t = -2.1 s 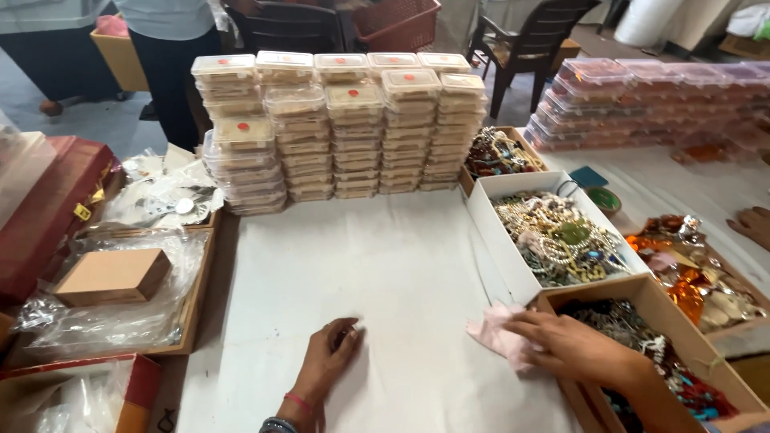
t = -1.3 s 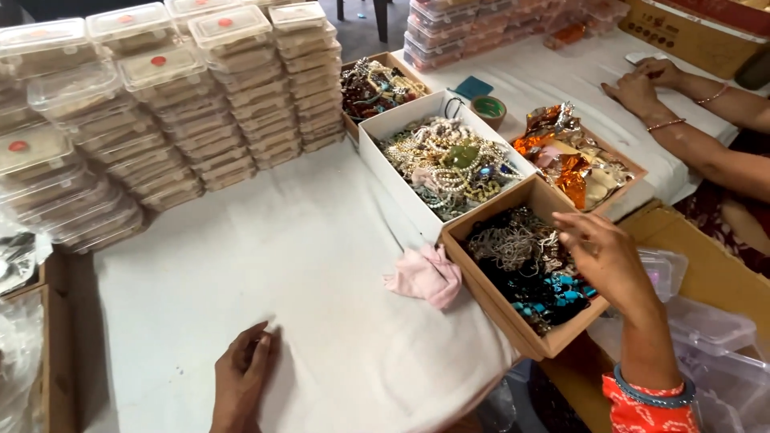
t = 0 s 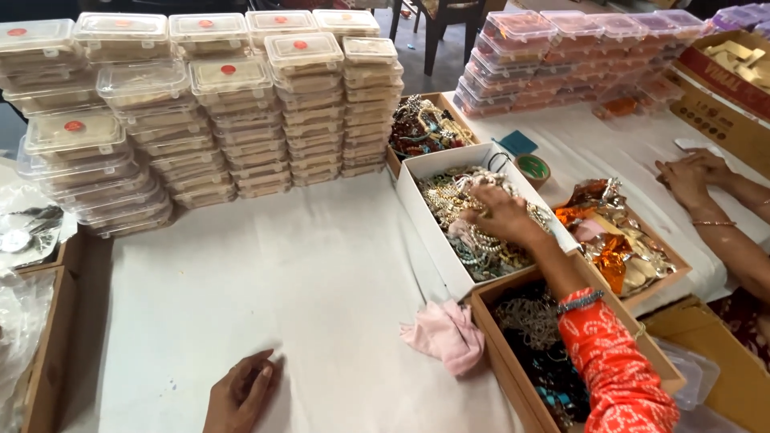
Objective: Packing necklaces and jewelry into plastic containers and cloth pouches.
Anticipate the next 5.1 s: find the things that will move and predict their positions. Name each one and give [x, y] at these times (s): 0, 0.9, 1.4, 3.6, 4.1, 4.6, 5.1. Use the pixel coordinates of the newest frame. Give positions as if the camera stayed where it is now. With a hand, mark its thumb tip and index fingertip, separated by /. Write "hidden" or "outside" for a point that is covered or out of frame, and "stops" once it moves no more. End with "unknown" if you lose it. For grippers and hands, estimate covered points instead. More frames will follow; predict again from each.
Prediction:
pink cloth: [445, 336] [445, 336] [445, 336] [445, 336] [445, 336] [445, 336] [431, 306]
red bead necklace: hidden hidden [464, 182] [488, 141] [476, 154] [347, 298] [305, 330]
right hand: [467, 216]/[471, 193] [454, 200]/[460, 187] [477, 182]/[483, 178] [517, 101]/[511, 95] [488, 82]/[484, 81] [369, 239]/[366, 233] [428, 323]/[427, 297]

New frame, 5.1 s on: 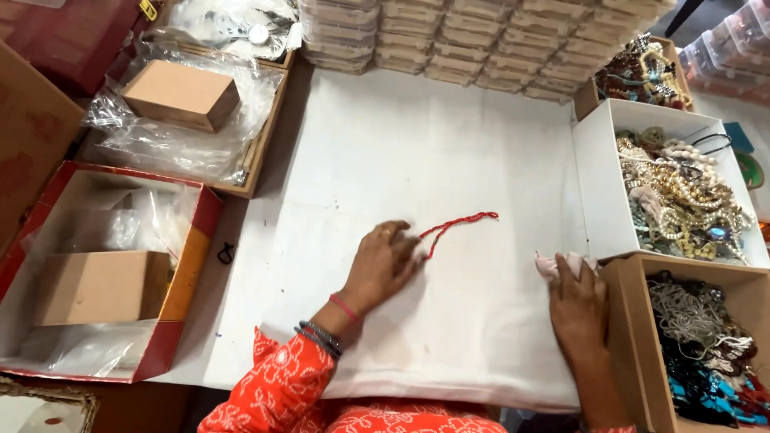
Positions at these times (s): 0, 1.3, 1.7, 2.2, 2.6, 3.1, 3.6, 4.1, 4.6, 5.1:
pink cloth: [563, 266] [514, 202] [446, 235] [539, 203] [540, 206] [539, 206] [547, 206] [549, 204] [480, 209] [435, 230]
red bead necklace: [448, 227] [453, 240] [476, 229] [454, 238] [470, 231] [481, 226] [460, 233] [456, 233] [446, 235] [475, 214]
left hand: [414, 254]/[412, 238] [400, 272]/[408, 266] [397, 272]/[405, 266] [394, 241]/[391, 237] [447, 242]/[444, 237] [497, 184]/[506, 170] [398, 260]/[417, 245] [412, 282]/[414, 253] [407, 275]/[400, 263] [399, 275]/[397, 259]
right hand: [549, 280]/[559, 257] [506, 215]/[507, 197] [450, 254]/[439, 240] [542, 216]/[538, 200] [536, 218]/[535, 201] [535, 218]/[534, 202] [537, 218]/[543, 198] [537, 215]/[541, 197] [485, 220]/[471, 202] [442, 248]/[426, 231]

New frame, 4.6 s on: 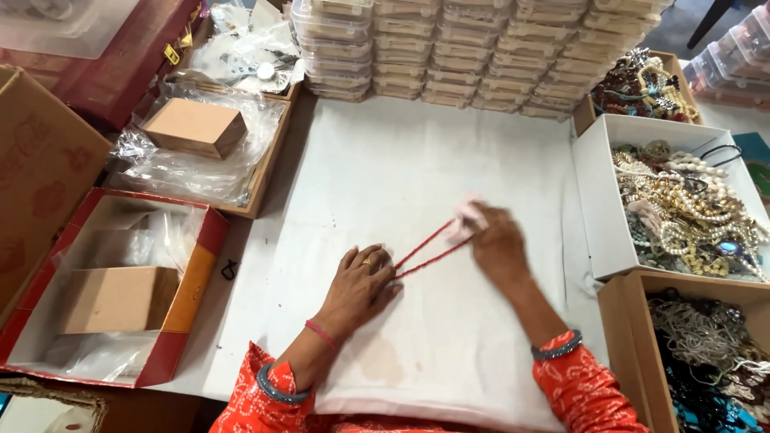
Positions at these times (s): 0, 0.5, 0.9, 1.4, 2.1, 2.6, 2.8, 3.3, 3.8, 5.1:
pink cloth: [467, 221] [422, 242] [517, 209] [515, 211] [514, 213] [490, 212] [425, 245] [435, 241] [509, 209] [455, 236]
red bead necklace: [433, 248] [461, 226] [440, 247] [470, 226] [483, 212] [446, 239] [467, 218] [469, 220] [449, 242] [432, 252]
left hand: [397, 288]/[391, 276] [390, 288]/[387, 272] [394, 270]/[392, 258] [457, 233]/[455, 224] [442, 235]/[454, 223] [419, 297]/[423, 266] [409, 293]/[408, 273] [404, 289]/[403, 272] [403, 287]/[401, 273] [398, 284]/[404, 267]
right hand: [475, 232]/[461, 215] [434, 261]/[417, 245] [520, 228]/[512, 210] [517, 227]/[512, 210] [517, 228]/[511, 211] [494, 231]/[489, 211] [443, 266]/[427, 254] [461, 251]/[446, 237] [516, 231]/[502, 208] [471, 255]/[455, 240]

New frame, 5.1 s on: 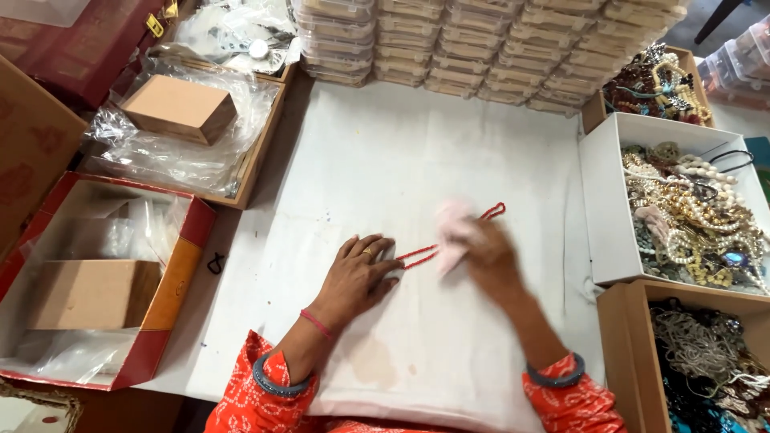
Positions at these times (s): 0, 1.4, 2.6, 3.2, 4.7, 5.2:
pink cloth: [455, 233] [528, 205] [475, 220] [414, 231] [486, 202] [486, 211]
red bead necklace: [431, 250] [469, 227] [434, 230] [440, 218] [430, 241] [433, 239]
left hand: [393, 282]/[400, 265] [444, 243]/[441, 232] [401, 302]/[405, 270] [386, 290]/[388, 275] [385, 288]/[392, 269] [386, 289]/[392, 267]
right hand: [470, 254]/[455, 238] [535, 226]/[525, 203] [491, 240]/[473, 222] [432, 244]/[420, 234] [488, 218]/[479, 200] [497, 232]/[482, 214]

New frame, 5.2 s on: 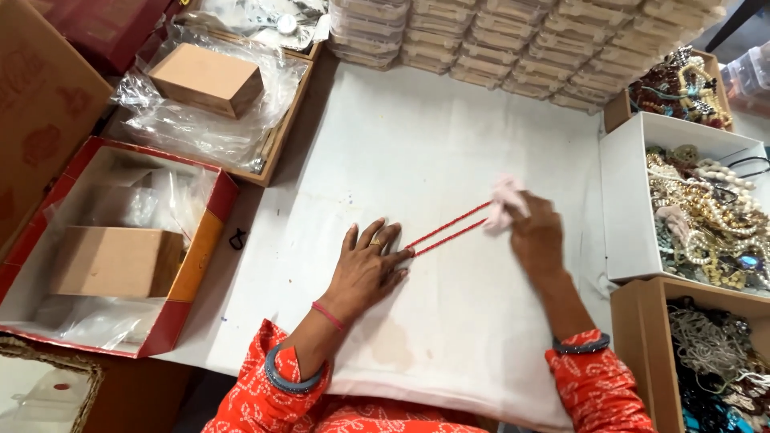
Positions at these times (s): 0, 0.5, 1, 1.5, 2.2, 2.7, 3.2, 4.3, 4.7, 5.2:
pink cloth: [505, 203] [476, 225] [426, 242] [555, 199] [550, 202] [553, 201] [558, 199] [511, 191] [480, 224] [431, 240]
red bead necklace: [451, 229] [449, 229] [472, 216] [456, 232] [477, 218] [494, 207] [468, 226] [453, 232] [448, 236] [481, 220]
left hand: [404, 275]/[410, 254] [404, 274]/[410, 252] [402, 273]/[406, 256] [405, 256]/[400, 257] [501, 208]/[498, 201] [533, 172]/[555, 152] [405, 265]/[419, 246] [408, 281]/[412, 246] [407, 287]/[413, 260] [406, 287]/[409, 264]
right hand: [515, 224]/[501, 205] [492, 246]/[475, 233] [451, 255]/[436, 247] [564, 221]/[554, 195] [555, 220]/[545, 197] [555, 219]/[546, 196] [560, 219]/[554, 196] [518, 214]/[509, 189] [488, 238]/[484, 222] [449, 253]/[438, 242]

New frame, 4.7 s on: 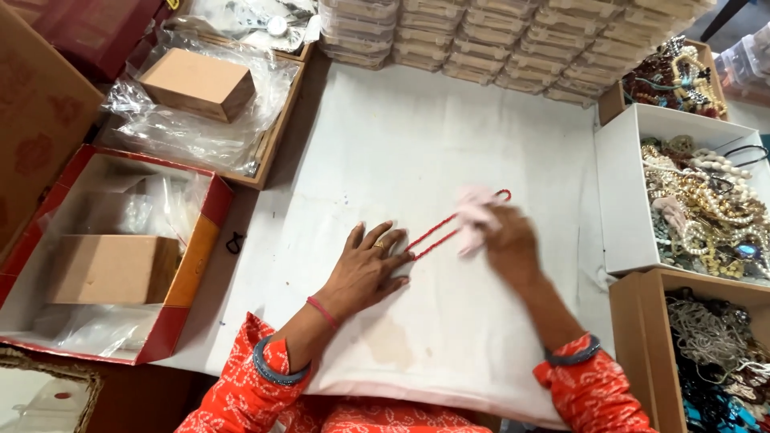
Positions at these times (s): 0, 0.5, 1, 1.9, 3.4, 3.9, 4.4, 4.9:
pink cloth: [476, 218] [427, 234] [436, 248] [551, 211] [581, 234] stops
red bead necklace: [445, 231] [478, 214] [477, 217] [463, 236] [453, 226] [455, 233] [464, 237] [453, 228]
left hand: [405, 282]/[410, 255] [404, 282]/[407, 260] [404, 278]/[411, 257] [405, 281]/[411, 257] [440, 218]/[456, 214] [458, 240]/[455, 233] [451, 232]/[460, 247] [437, 218]/[451, 218]
right hand: [485, 232]/[480, 216] [447, 248]/[435, 237] [465, 255]/[456, 237] [549, 227]/[539, 205] [469, 235]/[469, 227] [468, 235]/[469, 224] [486, 225]/[486, 217] [470, 233]/[470, 226]

